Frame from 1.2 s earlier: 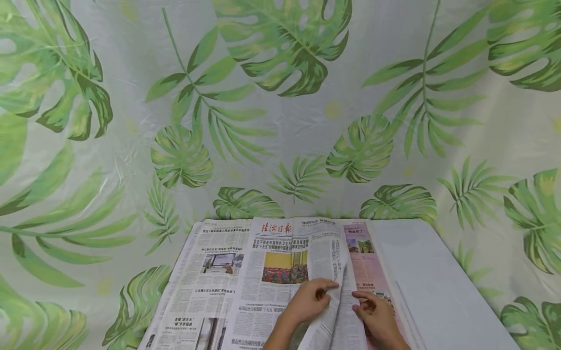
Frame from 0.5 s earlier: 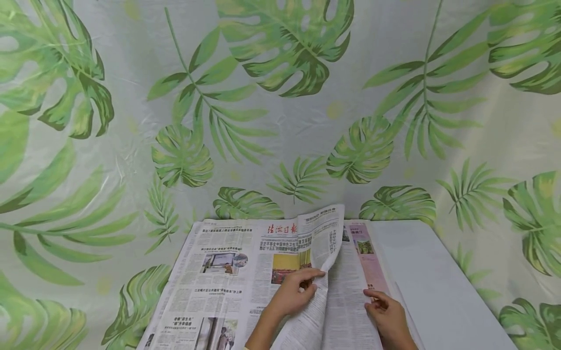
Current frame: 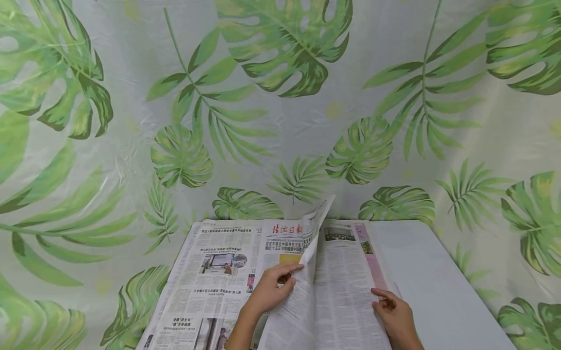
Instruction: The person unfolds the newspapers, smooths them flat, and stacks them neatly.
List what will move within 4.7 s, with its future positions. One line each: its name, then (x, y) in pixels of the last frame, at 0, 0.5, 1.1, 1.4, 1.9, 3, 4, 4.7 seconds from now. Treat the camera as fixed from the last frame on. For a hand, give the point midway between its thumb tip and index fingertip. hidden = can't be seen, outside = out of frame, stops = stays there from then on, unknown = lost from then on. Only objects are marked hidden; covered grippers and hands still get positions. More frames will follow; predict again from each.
newspaper with red masthead: (314, 284) (314, 284) (314, 285) (307, 285) (295, 285) (281, 287) stops
left hand: (303, 270) (283, 267) (260, 272) (247, 277) (231, 286) (191, 307) (170, 311) (166, 313)
right hand: (375, 294) (381, 294) (387, 297) (388, 298) (390, 299) (398, 300) (402, 299) (403, 299)

